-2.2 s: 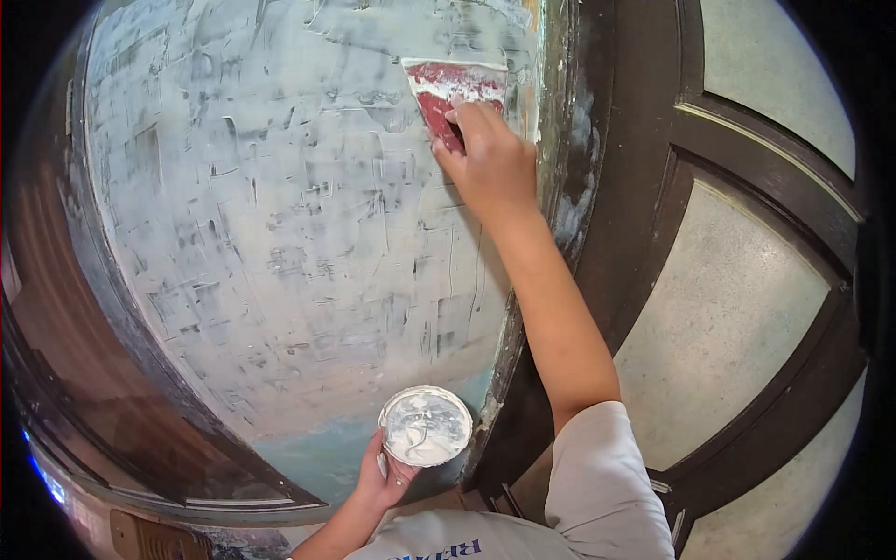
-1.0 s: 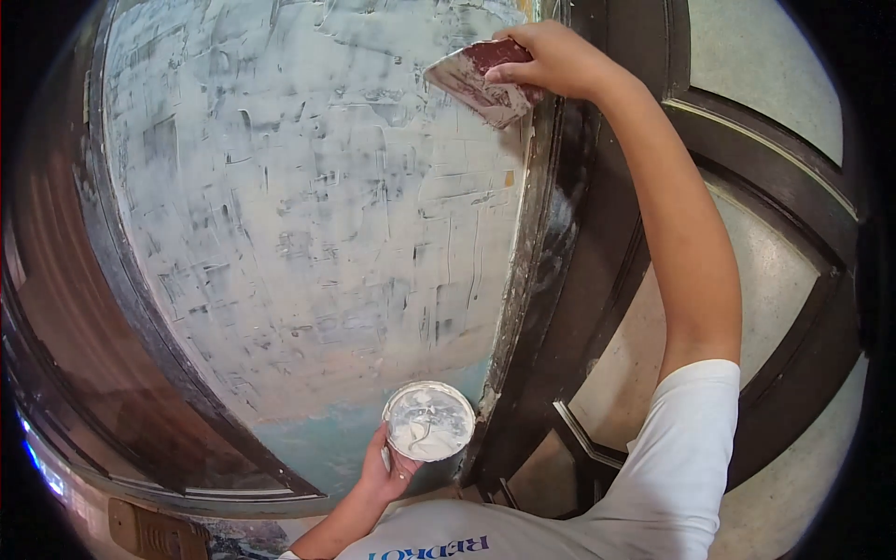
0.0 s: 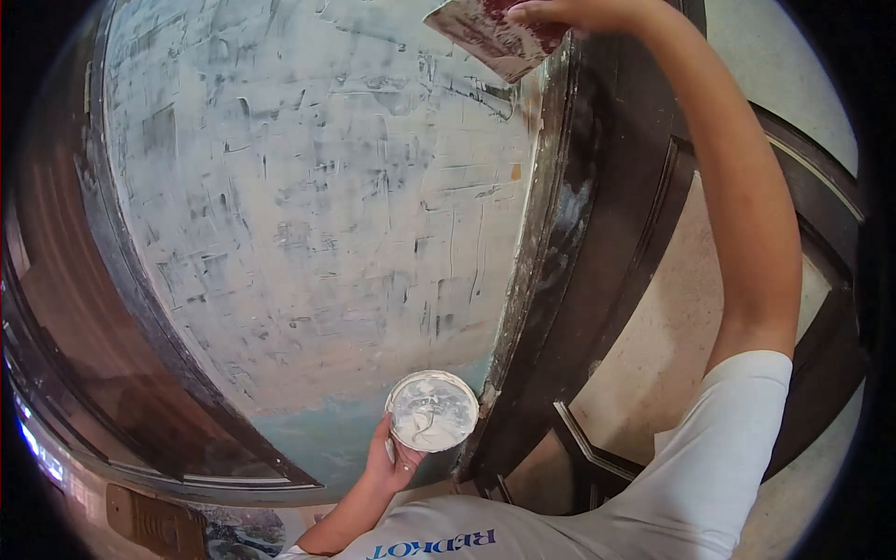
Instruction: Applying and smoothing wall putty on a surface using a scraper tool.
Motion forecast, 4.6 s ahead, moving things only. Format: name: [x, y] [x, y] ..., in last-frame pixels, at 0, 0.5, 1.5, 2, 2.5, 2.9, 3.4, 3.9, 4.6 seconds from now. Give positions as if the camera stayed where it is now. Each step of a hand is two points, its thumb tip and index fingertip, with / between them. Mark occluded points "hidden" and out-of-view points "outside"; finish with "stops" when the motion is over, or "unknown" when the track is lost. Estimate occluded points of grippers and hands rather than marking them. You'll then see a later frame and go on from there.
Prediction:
red putty scraper: [497, 31] [492, 65] [478, 35] [481, 130] [512, 74] [468, 186] [484, 124] [481, 187] [476, 258]
round tub of white putty: [431, 412] [432, 410] [428, 411] [431, 413] [431, 414] [432, 412] [433, 412] [435, 412] [449, 425]
right hand: [519, 17]/outside [510, 47]/[512, 19] [509, 4]/outside [507, 161]/[497, 145] [532, 51]/[525, 28] [498, 164]/[488, 147] [509, 106]/[498, 87] outside [516, 248]/[510, 239]

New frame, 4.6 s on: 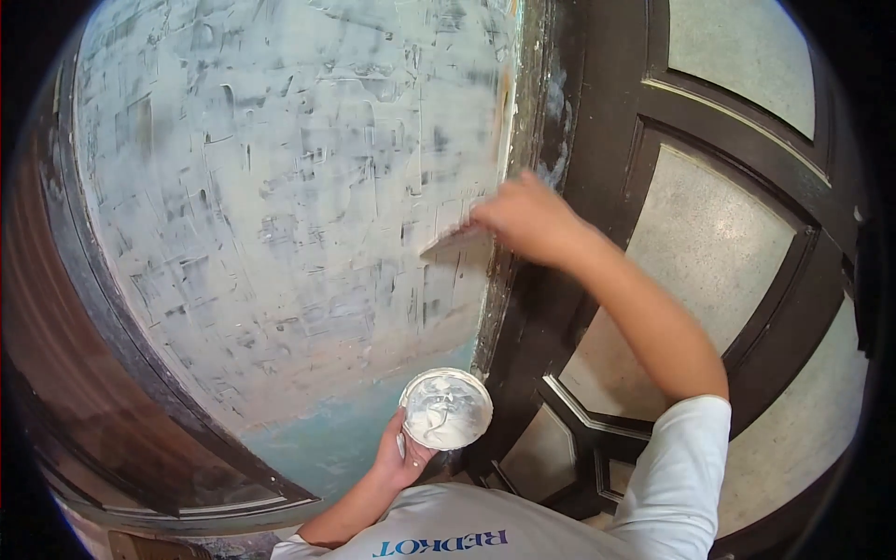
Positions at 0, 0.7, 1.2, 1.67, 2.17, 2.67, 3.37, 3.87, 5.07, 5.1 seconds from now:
red putty scraper: [455, 238] [477, 39] [452, 261] [444, 357] [519, 113] [428, 19] [412, 309] [420, 383] [363, 304] [366, 317]
round tub of white putty: [445, 409] [429, 411] [416, 424] [410, 428] [402, 432] [360, 457] [364, 475] [366, 481] [353, 471] [352, 473]
left hand: [401, 408]/[428, 399] [381, 415]/[406, 403] [372, 430]/[396, 418] unknown
right hand: [493, 224]/[486, 216] [482, 62]/[471, 42] [462, 300]/[450, 275] [454, 385]/[444, 369] [520, 143]/[522, 120] [450, 52]/[436, 30] [419, 342]/[405, 324] [431, 412]/[421, 396] [376, 341]/[355, 321] [377, 352]/[357, 334]

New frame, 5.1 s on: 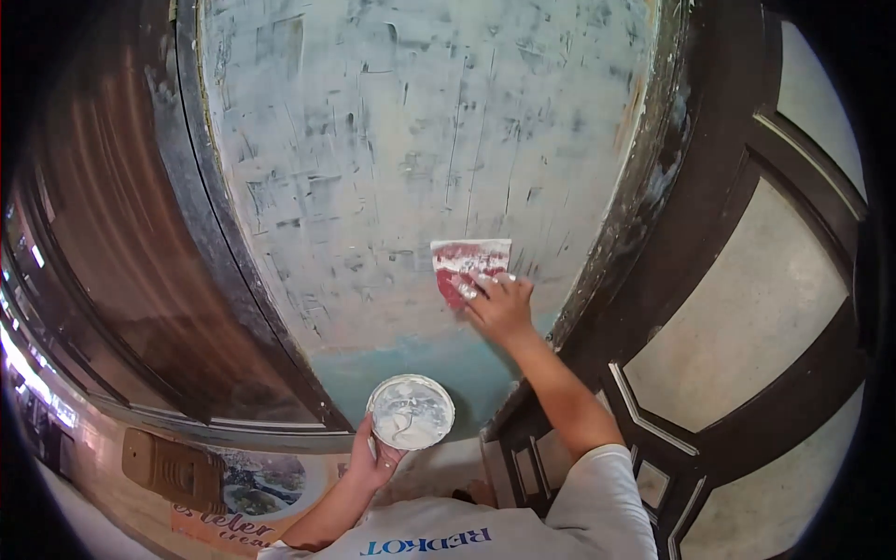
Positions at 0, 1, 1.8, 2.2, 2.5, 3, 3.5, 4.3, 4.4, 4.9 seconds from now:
red putty scraper: [469, 267] hidden [416, 340] [393, 308] [387, 287] [379, 259] [386, 304] [324, 116] [331, 148] [352, 326]
round tub of white putty: [410, 412] [380, 408] [388, 420] [371, 425] [373, 421] [378, 420] [388, 392] [362, 378] [361, 379] [366, 386]
left hand: [368, 413]/[393, 403] [339, 416]/[363, 403] [348, 422]/[373, 411] [334, 428]/[358, 416] [334, 428]/[357, 414] [340, 423]/[362, 411] [351, 400]/[372, 387] [324, 378]/[348, 371] [323, 378]/[347, 372] [330, 382]/[353, 377]
right hand: [470, 303]/[458, 281] outside [419, 366]/[407, 350] [410, 328]/[395, 314] outside [387, 292]/[368, 277] [410, 332]/[392, 320] [343, 157]/[321, 144] [346, 189]/[323, 175] [372, 351]/[358, 334]

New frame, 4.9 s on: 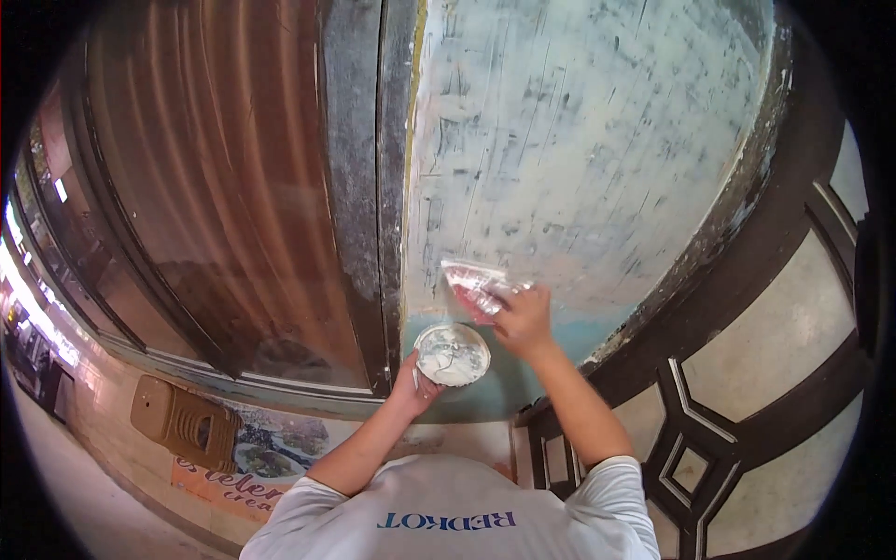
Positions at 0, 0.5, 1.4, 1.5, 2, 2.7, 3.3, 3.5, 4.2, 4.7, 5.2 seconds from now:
red putty scraper: [473, 290] [474, 298] [475, 312] [506, 313] [550, 326] [558, 344] [607, 320] [556, 320] [512, 315] [549, 330] [574, 336]
round tub of white putty: [452, 354] [440, 346] [426, 361] [431, 360] [480, 359] [511, 368] [514, 358] [515, 358] [484, 350] [491, 345] [515, 343]
left hand: [416, 347]/[438, 343] [401, 342]/[426, 336] [387, 354]/[410, 352] [389, 354]/[414, 350] [432, 357]/[457, 348] [473, 371]/[488, 361] [477, 368]/[487, 356] [478, 364]/[489, 352] [442, 346]/[465, 343] [446, 338]/[473, 340] [476, 336]/[497, 333]
right hand: [488, 318]/[482, 299] outside [480, 330]/[478, 319] [511, 326]/[513, 314] [555, 340]/[557, 329] [567, 355]/[563, 346] [622, 318]/[622, 302] [576, 321]/[573, 289] [527, 316]/[531, 296] [563, 336]/[565, 334] [585, 349]/[580, 343]

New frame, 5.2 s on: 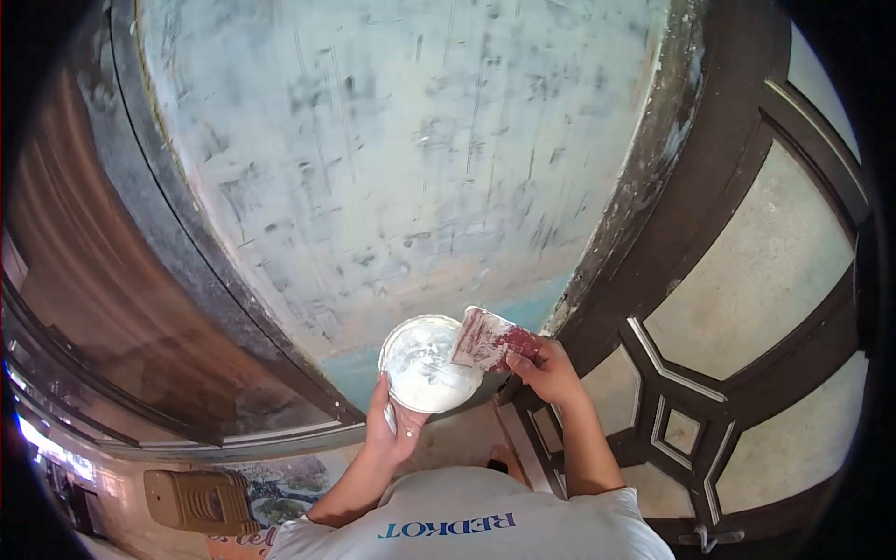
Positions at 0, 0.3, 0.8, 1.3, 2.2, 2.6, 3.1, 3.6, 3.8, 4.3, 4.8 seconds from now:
red putty scraper: [493, 342] [525, 312] [537, 322] [520, 318] [515, 115] outside outside outside outside outside outside
round tub of white putty: [430, 364] [455, 353] [480, 337] [472, 339] [445, 310] [428, 322] [425, 327] [426, 327] [430, 328] stops
left hand: [382, 372]/[410, 356] [406, 363]/[433, 347] [443, 344]/[470, 327] [436, 348]/[462, 331] [384, 329]/[417, 303] [368, 341]/[400, 315] [365, 347]/[395, 322] [368, 347]/[398, 322] [372, 347]/[402, 323] stops
right hand: [508, 355]/[503, 346] [541, 333]/[530, 328] [558, 322]/[551, 306] [545, 331]/[536, 304] [553, 119]/[563, 58] outside outside outside outside outside outside

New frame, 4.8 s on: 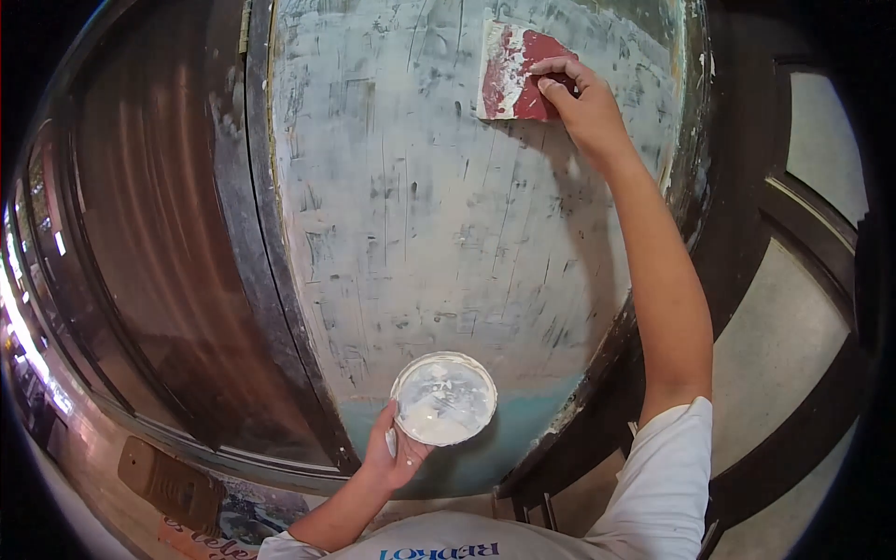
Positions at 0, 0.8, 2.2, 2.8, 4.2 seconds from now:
red putty scraper: [524, 73] [542, 56] [431, 359] [519, 269] [490, 13]
round tub of white putty: [442, 399] [445, 406] hidden [451, 334] [432, 347]
right hand: [548, 82]/[538, 73] [561, 63]/[552, 54] [465, 344]/[448, 337] [539, 250]/[522, 236] [509, 50]/[491, 22]

